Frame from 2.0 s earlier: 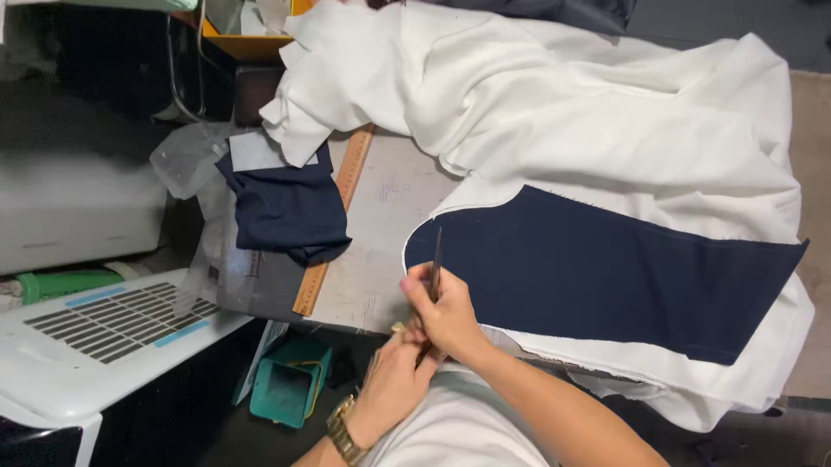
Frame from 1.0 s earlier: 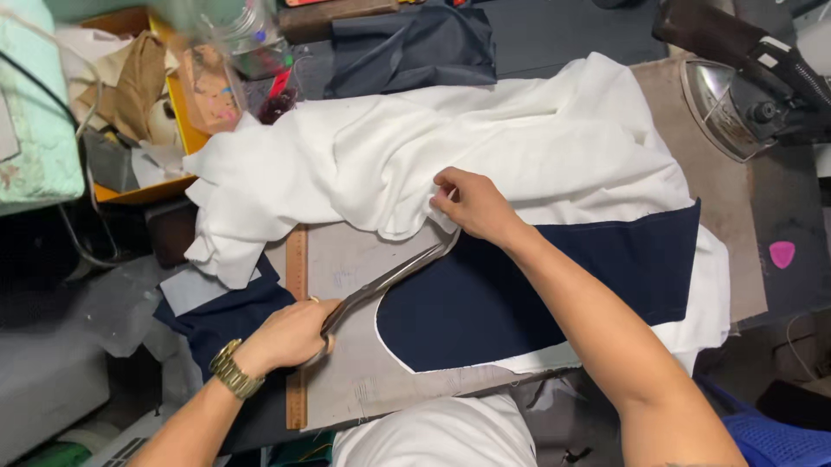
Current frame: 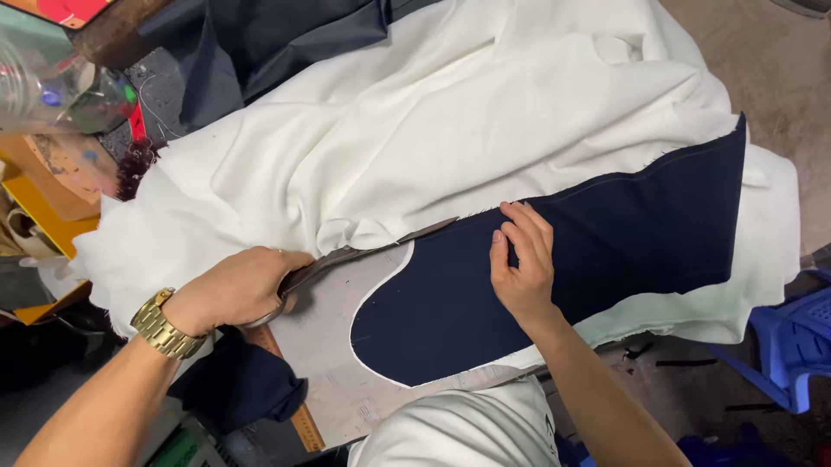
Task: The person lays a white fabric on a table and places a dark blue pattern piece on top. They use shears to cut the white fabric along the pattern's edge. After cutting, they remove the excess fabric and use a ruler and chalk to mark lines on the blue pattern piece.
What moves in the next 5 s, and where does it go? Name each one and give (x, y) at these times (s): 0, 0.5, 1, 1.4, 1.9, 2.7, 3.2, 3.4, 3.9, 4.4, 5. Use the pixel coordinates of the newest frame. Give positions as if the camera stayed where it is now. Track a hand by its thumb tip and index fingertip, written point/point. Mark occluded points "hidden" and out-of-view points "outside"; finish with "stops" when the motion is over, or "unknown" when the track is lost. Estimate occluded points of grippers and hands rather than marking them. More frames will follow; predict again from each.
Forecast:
large metal tailor's shears: (343, 256) (301, 273) (308, 273) (340, 258) (352, 256) (371, 252) (310, 340) (417, 335) outside (651, 359) outside
navy sleeve pattern piece: (565, 253) (565, 253) (565, 253) (565, 253) (565, 253) (565, 253) (565, 253) (565, 253) (516, 237) (431, 321) (255, 395)
left hand: (300, 308)/(304, 284) (235, 338)/(277, 292) (227, 338)/(279, 289) (279, 317)/(296, 281) (303, 312)/(312, 290) (333, 304)/(336, 281) (274, 415)/(278, 399) (426, 429)/(409, 403) (747, 301)/(804, 271) (429, 458)/outside (313, 419)/(309, 408)
right hand: (499, 235)/(499, 233) (506, 237)/(505, 231) (502, 237)/(500, 231) (498, 236)/(498, 234) (500, 234)/(500, 232) (509, 235)/(503, 231) (509, 300)/(501, 294) (447, 466)/(437, 446) outside/(801, 451) (678, 442)/(655, 410) outside

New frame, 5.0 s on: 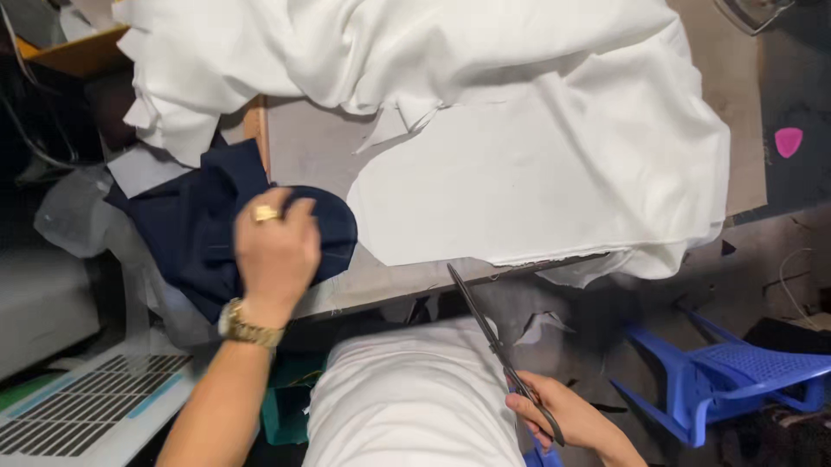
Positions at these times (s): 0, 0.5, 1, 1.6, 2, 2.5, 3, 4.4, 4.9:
large metal tailor's shears: (497, 348) (477, 330) (483, 313) (475, 297) (469, 291) (450, 280) (435, 288) (371, 257) (372, 228)
left hand: (302, 224)/(303, 208) (360, 240)/(354, 215) (363, 240)/(356, 215) (364, 241)/(356, 218) (364, 241)/(357, 218) (365, 241)/(357, 217) (364, 240)/(358, 215) (350, 205)/(360, 178) (350, 203)/(360, 177)
right hand: (503, 404)/(522, 413) (484, 379)/(500, 389) (497, 367)/(507, 372) (500, 359)/(512, 367) (493, 348)/(503, 355) (467, 341)/(482, 350) (437, 348)/(439, 353) (321, 284)/(324, 297) (325, 246)/(324, 262)

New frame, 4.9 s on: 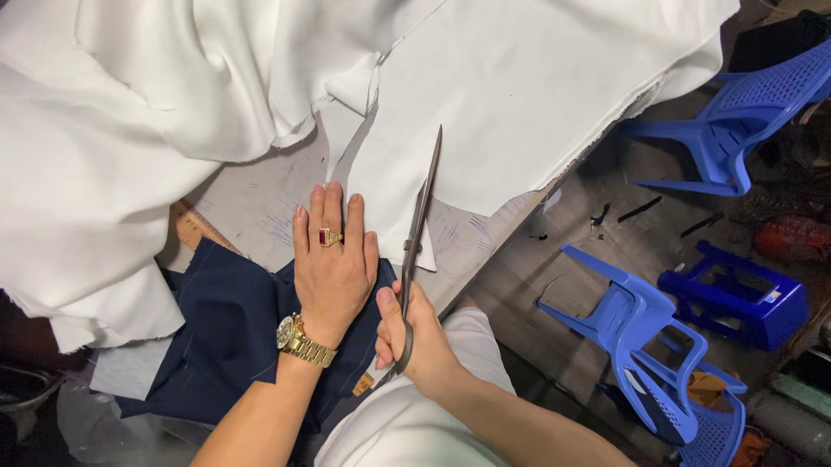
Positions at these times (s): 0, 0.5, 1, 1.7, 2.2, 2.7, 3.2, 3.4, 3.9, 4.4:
large metal tailor's shears: (413, 246) (422, 216) (441, 198) (458, 161) (463, 191) (354, 241) (356, 209) (444, 258) stops
large white fabric: (325, 58) (325, 58) (325, 58) (325, 58) (325, 58) outside outside outside outside (658, 202)
left hand: (369, 235)/(360, 202) (372, 235)/(361, 200) (375, 235)/(364, 200) (376, 234)/(366, 199) (419, 232)/(410, 195) (382, 237)/(346, 238) (358, 194)/(313, 186) (319, 50)/outside outside (657, 187)/(619, 170)
right hand: (380, 297)/(387, 308) (393, 265)/(396, 279) (424, 242)/(423, 253) (451, 212)/(455, 225) (467, 259)/(459, 232) outside outside outside (809, 191)/(803, 157) (692, 141)/(681, 152)

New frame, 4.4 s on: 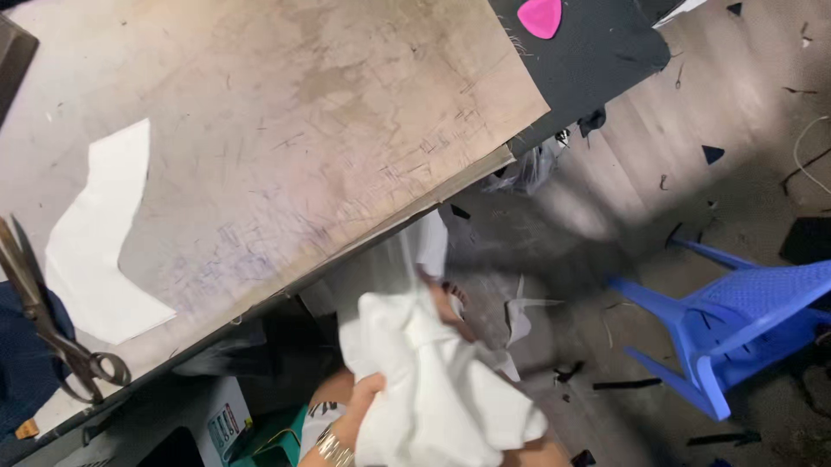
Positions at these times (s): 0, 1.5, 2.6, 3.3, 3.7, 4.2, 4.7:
large metal tailor's shears: (39, 311) (43, 321) outside stops
small curved white fabric piece: (91, 240) (113, 284) (291, 24) (341, 272) (464, 430) (532, 430) (512, 35)
red hand brush: outside outside outside (143, 337) (158, 263) (174, 205) (369, 326)
left hand: (416, 363)/(409, 328) (42, 342)/(25, 351) outside outside (2, 354)/(26, 372) (57, 300)/(84, 318) (288, 304)/(291, 306)
right hand: (565, 328)/(557, 335) (56, 248)/(70, 207) outside (263, 293)/(314, 307) outside/(464, 464) (539, 442)/(548, 440) (398, 21)/(436, 38)

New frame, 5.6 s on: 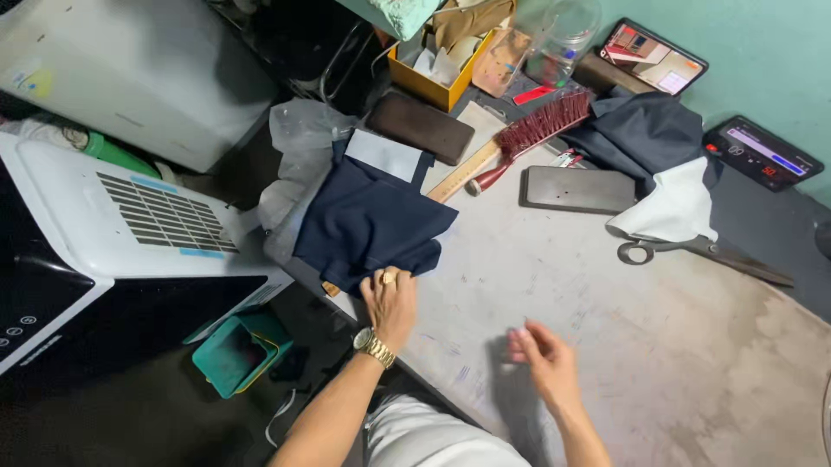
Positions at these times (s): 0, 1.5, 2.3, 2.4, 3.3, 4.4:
navy sleeve pattern piece: (383, 233) (556, 343) (566, 347) (566, 347) (566, 347) (537, 305)
left hand: (425, 286)/(413, 283) (429, 279)/(423, 258) (540, 333)/(557, 310) (524, 317)/(537, 292) (514, 304)/(519, 277) (506, 193)/(512, 183)
right hand: (521, 336)/(525, 325) (687, 458)/(705, 449) (556, 353)/(570, 338) (594, 365)/(609, 354) outside/(728, 464) (628, 451)/(654, 443)

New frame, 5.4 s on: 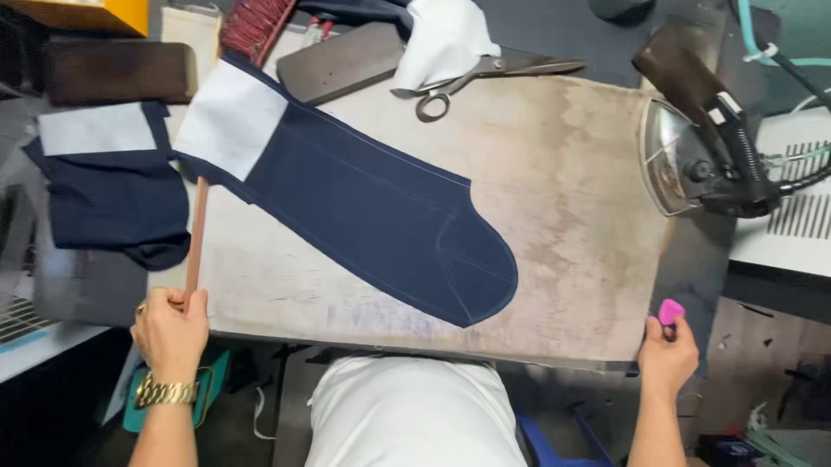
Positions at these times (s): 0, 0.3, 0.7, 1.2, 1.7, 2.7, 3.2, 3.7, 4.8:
wooden ruler: (197, 233) (266, 282) (264, 367) (378, 300) (383, 305) (384, 315) (394, 311) stops
pink tailor's chalk: (670, 311) (673, 311) (633, 260) (501, 258) (447, 288) (475, 310) (452, 307) (429, 310) (508, 316)
left hand: (206, 298)/(187, 304) (300, 372)/(301, 364) (351, 395)/(353, 397) (416, 318)/(404, 314) (413, 317)/(401, 311) (426, 325)/(416, 322) (434, 324)/(423, 321) stops
right hand: (655, 326)/(674, 320) (662, 318)/(699, 309) (627, 268)/(628, 272) (502, 265)/(500, 259) (456, 290)/(454, 280) (481, 315)/(479, 306) (462, 307)/(459, 295) (437, 310)/(434, 297) (517, 319)/(517, 319)

